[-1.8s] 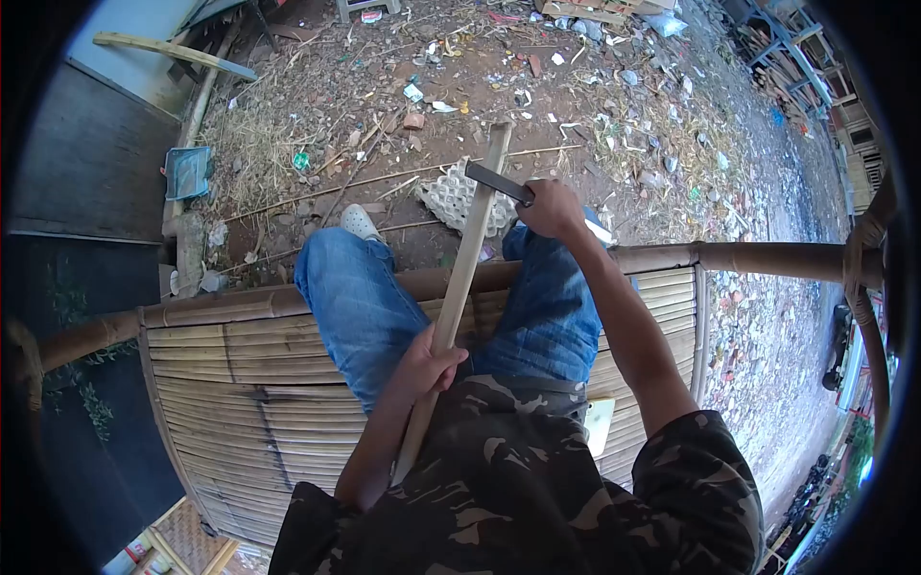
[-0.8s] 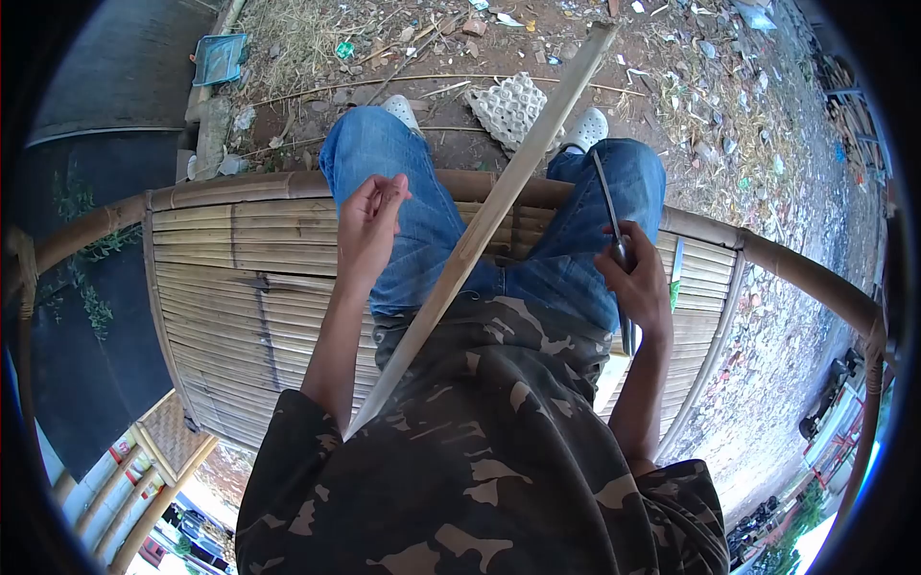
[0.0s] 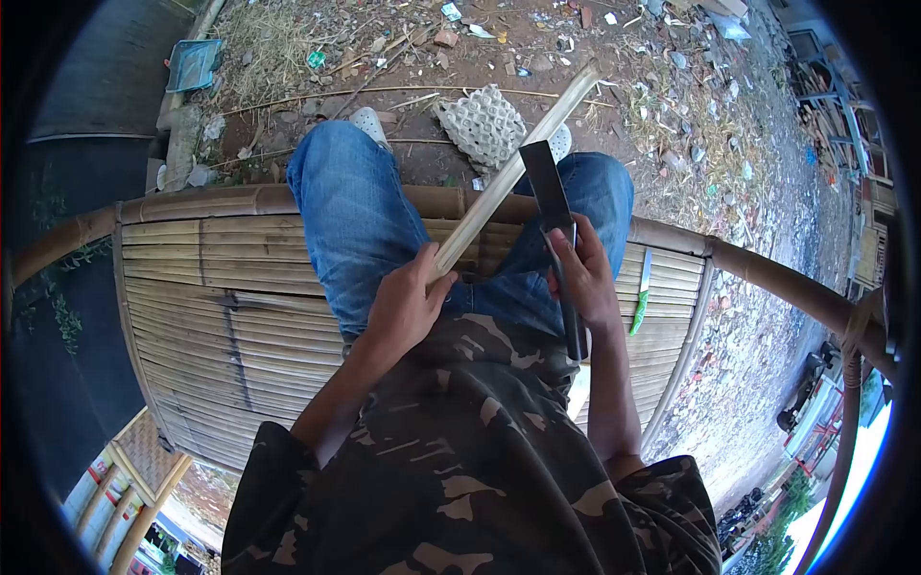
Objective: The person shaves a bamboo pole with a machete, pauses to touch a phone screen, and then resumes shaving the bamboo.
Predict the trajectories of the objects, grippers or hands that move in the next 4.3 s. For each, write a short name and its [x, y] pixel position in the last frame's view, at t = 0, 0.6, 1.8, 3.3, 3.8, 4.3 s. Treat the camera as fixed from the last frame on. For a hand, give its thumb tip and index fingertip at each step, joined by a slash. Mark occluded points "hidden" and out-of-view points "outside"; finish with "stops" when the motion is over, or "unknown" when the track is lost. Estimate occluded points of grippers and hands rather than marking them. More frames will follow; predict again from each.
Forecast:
long split bamboo pole: [453, 247] [455, 256] [468, 254] [404, 280] stops
machete with metal handle: [558, 230] [631, 254] [616, 228] [627, 233] [631, 252] [640, 269]
left hand: [453, 273]/[438, 251] [471, 267]/[450, 251] [500, 260]/[461, 255] [335, 158]/[415, 121] unknown
right hand: [554, 232]/[551, 225] [610, 258]/[617, 257] [621, 221]/[620, 244] [626, 227]/[624, 251] [625, 247]/[620, 257] [619, 291]/[641, 269]

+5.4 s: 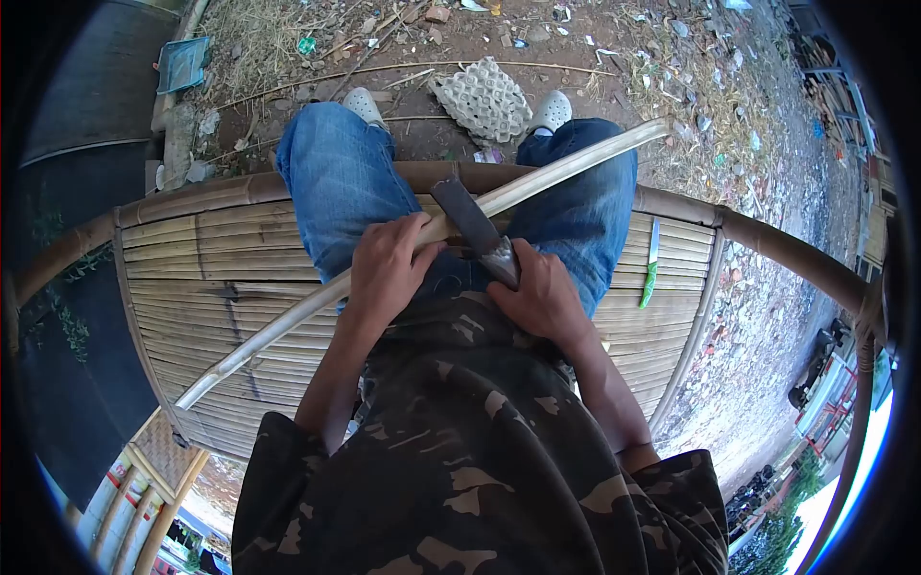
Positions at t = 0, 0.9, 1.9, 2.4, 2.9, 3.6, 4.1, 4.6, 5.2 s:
long split bamboo pole: [420, 237] [424, 235] [448, 225] [428, 239] [423, 242] [441, 238] [444, 234] [450, 235] [440, 238]
machete with metal handle: [489, 244] [493, 242] [567, 219] [591, 220] [574, 219] [590, 225] [616, 214] [597, 212] [581, 222]
left hand: [440, 246]/[427, 221] [456, 233]/[437, 216] [459, 231]/[447, 191] [429, 257]/[421, 225] [450, 255]/[443, 230] [491, 226]/[468, 221] [496, 228]/[477, 221] [497, 229]/[477, 221] [492, 233]/[469, 226]
right hand: [498, 282]/[514, 256] [502, 266]/[515, 250] [558, 251]/[551, 250] [576, 260]/[586, 239] [576, 275]/[596, 232] [595, 278]/[610, 267] [621, 252]/[627, 243] [607, 253]/[614, 244] [600, 259]/[609, 248]

